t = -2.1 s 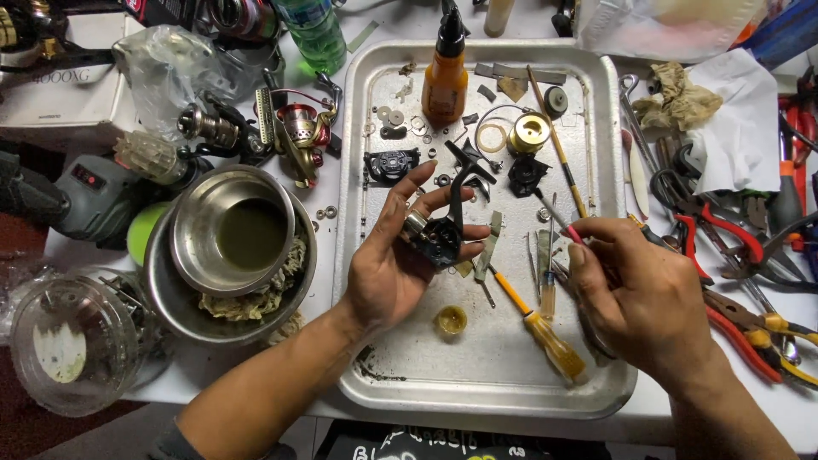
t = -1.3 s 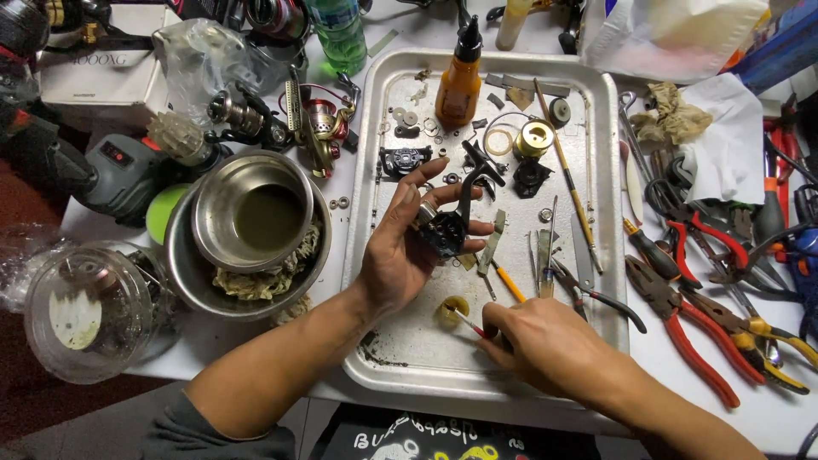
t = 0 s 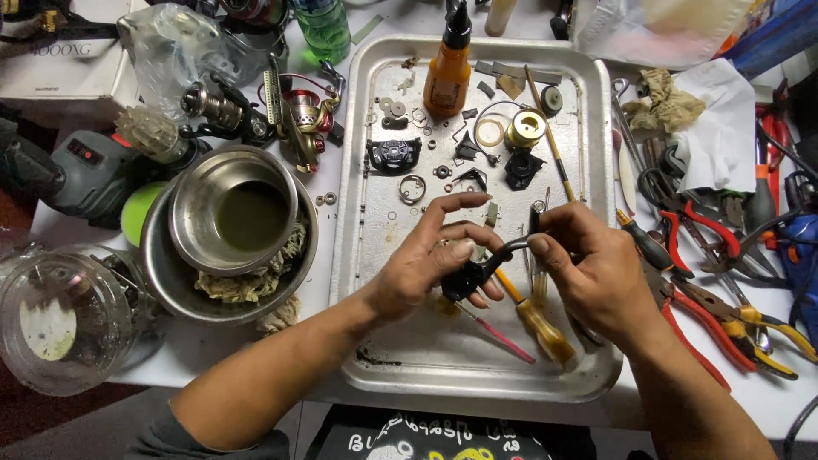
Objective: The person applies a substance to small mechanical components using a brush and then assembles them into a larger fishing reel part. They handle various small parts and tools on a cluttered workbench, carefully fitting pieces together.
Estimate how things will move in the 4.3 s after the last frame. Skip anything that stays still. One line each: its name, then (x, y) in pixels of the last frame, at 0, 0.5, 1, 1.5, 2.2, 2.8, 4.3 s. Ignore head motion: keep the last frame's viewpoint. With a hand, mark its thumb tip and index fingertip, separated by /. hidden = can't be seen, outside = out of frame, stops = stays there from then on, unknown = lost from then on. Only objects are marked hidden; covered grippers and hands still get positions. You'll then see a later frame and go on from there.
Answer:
black fishing reel body: (468, 275) (490, 234) (473, 268) (487, 252) stops
white tissue: (713, 125) (713, 125) (713, 125) (713, 125) (785, 104) (495, 255) (495, 246)
left hand: (468, 245)/(485, 200) (397, 183)/(414, 150) (399, 182)/(428, 168) (421, 203)/(452, 193) (413, 223)/(479, 176) (479, 281)/(482, 275) (416, 292)/(447, 158)
right hand: (531, 239)/(532, 232) (559, 184)/(557, 217) (525, 216)/(534, 230) (702, 136)/(737, 136) (794, 149)/(807, 145) (486, 293)/(497, 280) (516, 272)/(512, 253)

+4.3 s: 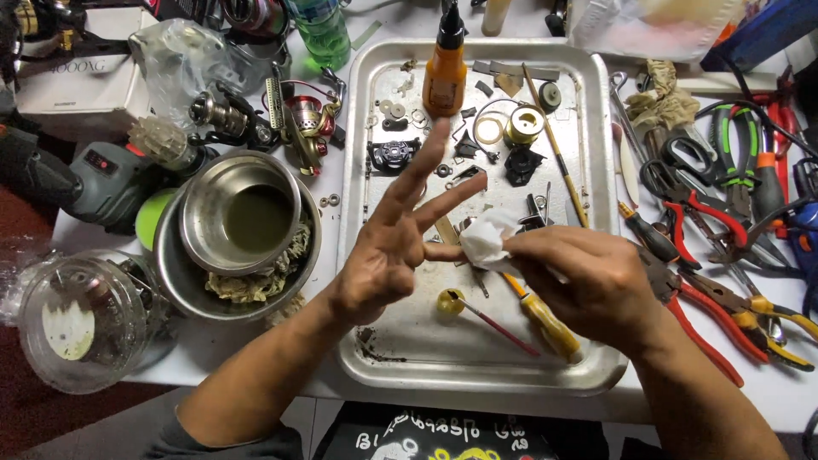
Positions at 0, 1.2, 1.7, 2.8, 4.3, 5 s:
white tissue: (489, 239) (653, 147) (695, 160) (715, 154) stops
left hand: (405, 280)/(434, 152) (451, 218)/(443, 177) (421, 191)/(410, 156) (413, 180)/(409, 159) (476, 255)/(477, 263) (483, 258)/(484, 266)
right hand: (512, 265)/(507, 246) (665, 159)/(666, 149) (660, 144)/(686, 125) (520, 237)/(508, 207) (499, 259)/(496, 254) (506, 243)/(495, 244)

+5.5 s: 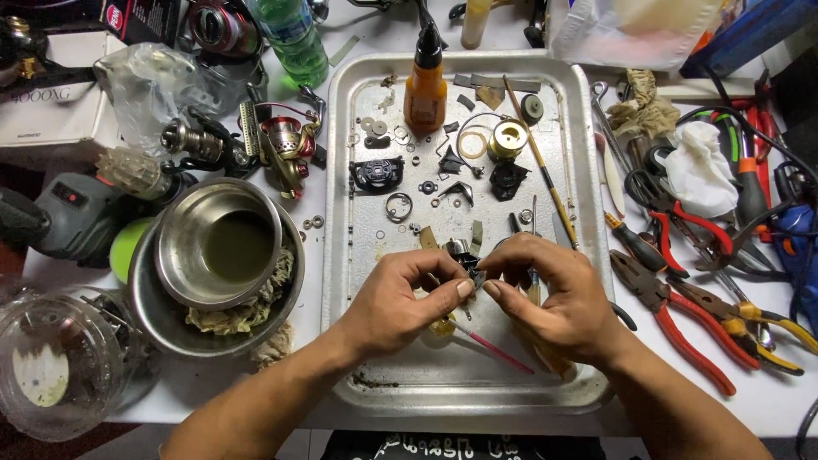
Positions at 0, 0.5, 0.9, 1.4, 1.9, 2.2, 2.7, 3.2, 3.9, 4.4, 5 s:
pink-handled brush: (491, 346) (491, 346) (491, 346) (491, 346) (491, 346) (491, 346) (491, 346) (491, 346) (491, 346) (480, 342) (526, 298)
small silver metal reel part: (478, 280) (476, 281) (475, 278) (477, 283) (482, 283) (486, 295) (480, 304) (478, 288) (475, 287) (452, 263) (442, 261)
left hand: (470, 287)/(473, 293) (472, 285)/(475, 277) (469, 279)/(470, 274) (469, 285)/(472, 288) (473, 282)/(473, 286) (481, 296)/(480, 297) (473, 306)/(473, 307) (472, 286)/(476, 287) (466, 286)/(469, 283) (448, 267)/(450, 266) (441, 265)/(429, 257)
right hand: (488, 279)/(481, 267) (488, 279)/(483, 284) (486, 274)/(478, 275) (496, 285)/(486, 287) (492, 278)/(482, 281) (491, 282)/(485, 285) (486, 294)/(489, 302) (486, 292)/(484, 291) (481, 296)/(478, 299) (478, 345)/(501, 346) (521, 315)/(514, 275)

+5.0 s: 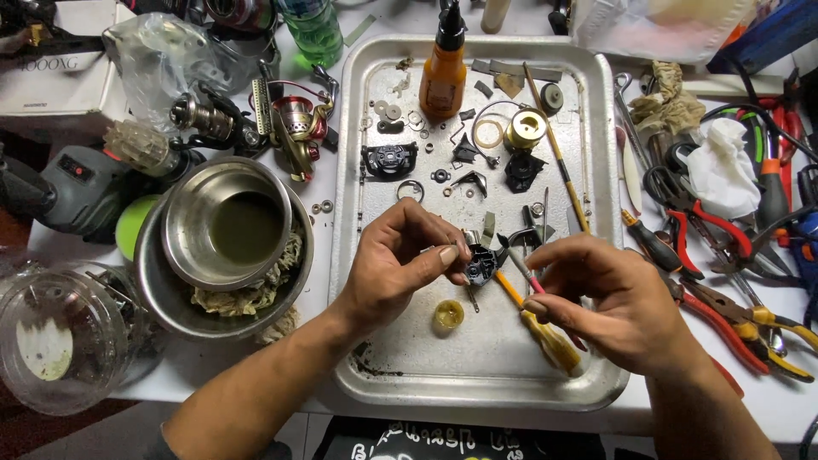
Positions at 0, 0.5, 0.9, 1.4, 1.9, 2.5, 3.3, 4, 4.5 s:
pink-handled brush: (539, 293) (551, 288) (530, 296) (527, 293) (606, 328) (609, 332) (602, 334) (482, 314) (486, 309)
small silver metal reel part: (456, 250) (490, 264) (492, 273) (491, 279) (481, 283) (487, 295) (488, 294) (465, 257) (468, 259)
left hand: (456, 255)/(443, 247) (475, 272)/(476, 262) (480, 279)/(481, 269) (486, 287)/(495, 272) (476, 291)/(484, 272) (479, 302)/(485, 284) (483, 304)/(488, 286) (459, 263)/(467, 251) (468, 260)/(469, 247)
right hand: (534, 310)/(528, 268) (566, 298)/(535, 248) (499, 291)/(517, 257) (505, 300)/(505, 291) (590, 336)/(555, 295) (577, 326)/(542, 314) (563, 333)/(543, 305) (462, 326)/(464, 316) (471, 316)/(465, 306)

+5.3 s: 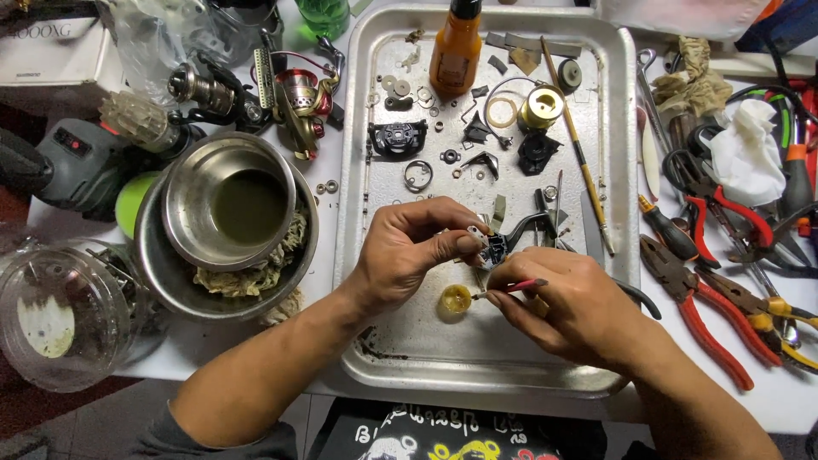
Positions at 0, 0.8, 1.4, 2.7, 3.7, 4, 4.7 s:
pink-handled brush: (511, 287) (638, 288) (625, 316) (621, 318) (562, 226) (569, 230) (535, 243)
small silver metal reel part: (477, 238) (481, 246) (493, 263) (495, 270) (505, 255) stops
left hand: (472, 241)/(480, 230) (478, 252)/(482, 234) (486, 271)/(492, 258) (492, 279)/(498, 266) (495, 263)/(499, 248) (496, 264)/(499, 250) (497, 269)/(501, 257)
right hand: (493, 299)/(493, 289) (612, 286)/(596, 272) (599, 309)/(587, 293) (586, 310)/(572, 296) (538, 236)/(533, 210) (529, 240)/(532, 218) (508, 270)/(509, 251)

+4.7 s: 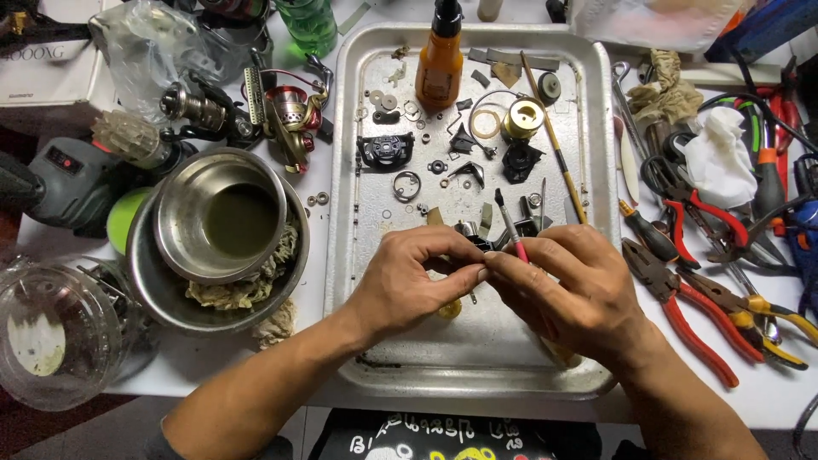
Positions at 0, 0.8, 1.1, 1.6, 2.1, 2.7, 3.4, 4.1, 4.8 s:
pink-handled brush: (519, 249) (551, 255) (537, 260) (533, 260) (537, 261) (542, 268) (549, 263) (545, 257) (543, 256)
small silver metal reel part: (486, 264) (495, 263) (491, 262) (492, 264) (492, 266) (497, 279) (498, 283) (498, 280) (494, 275)
left hand: (484, 275)/(487, 263) (487, 270)/(474, 263) (484, 270)/(484, 261) (488, 269)/(487, 268) (487, 271)/(483, 272) (488, 282)/(488, 282) (485, 285)/(488, 280) (483, 285)/(491, 274) (484, 281)/(487, 267)
right hand: (494, 276)/(494, 257) (501, 269)/(512, 241) (489, 272)/(499, 250) (488, 268)/(498, 253) (502, 274)/(502, 259) (502, 288)/(504, 271) (507, 288)/(510, 270) (505, 283)/(505, 273) (503, 278)/(505, 270)

